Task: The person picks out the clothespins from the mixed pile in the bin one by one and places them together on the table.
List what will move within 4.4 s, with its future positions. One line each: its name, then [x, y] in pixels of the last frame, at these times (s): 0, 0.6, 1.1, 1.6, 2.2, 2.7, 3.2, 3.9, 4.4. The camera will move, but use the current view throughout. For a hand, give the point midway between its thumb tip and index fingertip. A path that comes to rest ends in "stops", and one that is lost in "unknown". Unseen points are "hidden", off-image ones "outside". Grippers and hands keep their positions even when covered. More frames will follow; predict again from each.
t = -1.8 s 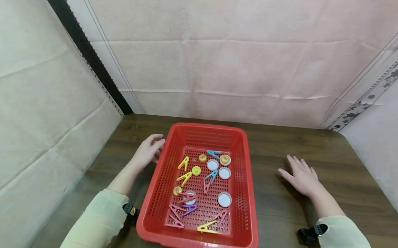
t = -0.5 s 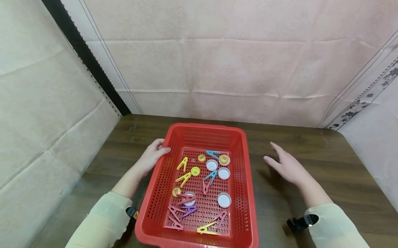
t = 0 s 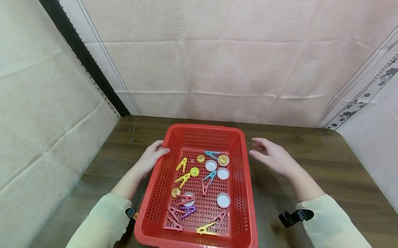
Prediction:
right hand: [250, 146] [235, 146] [222, 149] [209, 154] [196, 153] [182, 159] [180, 161] [179, 163] [179, 167]

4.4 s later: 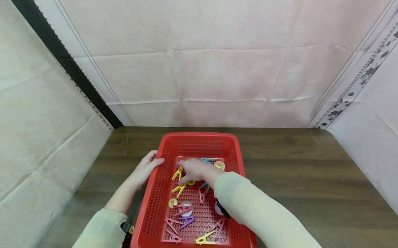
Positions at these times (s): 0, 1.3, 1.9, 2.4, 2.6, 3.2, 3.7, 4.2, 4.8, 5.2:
yellow clothespin: [178, 173] [178, 174] [180, 174] [179, 174] [179, 173] [179, 174] [178, 171] [180, 163] [193, 149] [203, 140]
right hand: [174, 175] [175, 176] [175, 174] [175, 175] [172, 176] [173, 176] [175, 174] [178, 165] [191, 153] [200, 144]

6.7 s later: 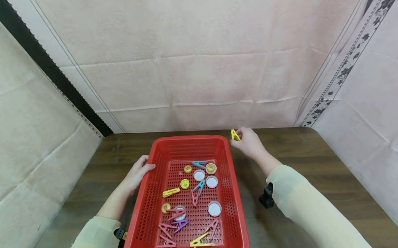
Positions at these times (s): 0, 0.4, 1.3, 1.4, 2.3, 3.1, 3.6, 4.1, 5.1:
yellow clothespin: [234, 135] [244, 142] [246, 160] [245, 161] [243, 164] stops
right hand: [232, 139] [242, 146] [245, 162] [243, 165] [241, 154] [230, 142] [220, 140] [207, 141] [178, 155]

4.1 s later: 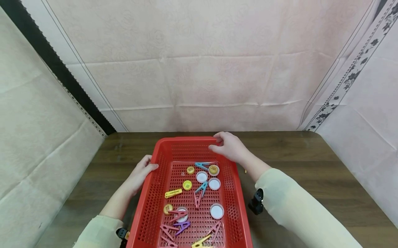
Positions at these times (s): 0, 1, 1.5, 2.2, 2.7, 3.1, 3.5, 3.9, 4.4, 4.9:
right hand: [210, 143] [181, 156] [174, 170] [172, 174] [169, 181] [167, 184] [168, 186] [169, 189] [167, 196] [169, 201]

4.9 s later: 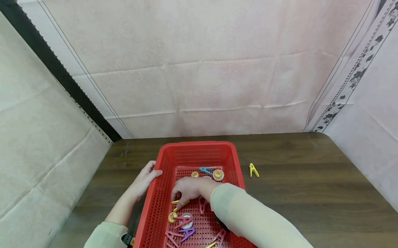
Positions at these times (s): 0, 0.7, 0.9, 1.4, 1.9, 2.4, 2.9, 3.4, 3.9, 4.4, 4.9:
yellow clothespin: [177, 204] [176, 201] [176, 201] [179, 196] [181, 198] [179, 197] [178, 198] [179, 188] [195, 162] [224, 146] [254, 148]
right hand: [174, 206] [172, 205] [172, 207] [174, 204] [174, 199] [177, 201] [176, 201] [176, 191] [191, 164] [219, 148] [250, 148]

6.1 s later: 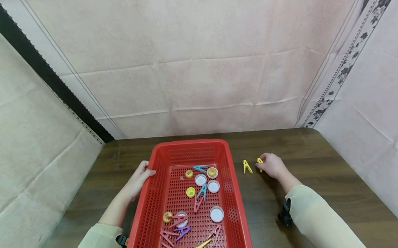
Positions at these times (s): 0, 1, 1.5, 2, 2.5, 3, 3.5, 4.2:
right hand: [257, 163] [256, 156] [238, 147] [219, 145] [195, 158] [183, 171] [171, 187] [169, 211]

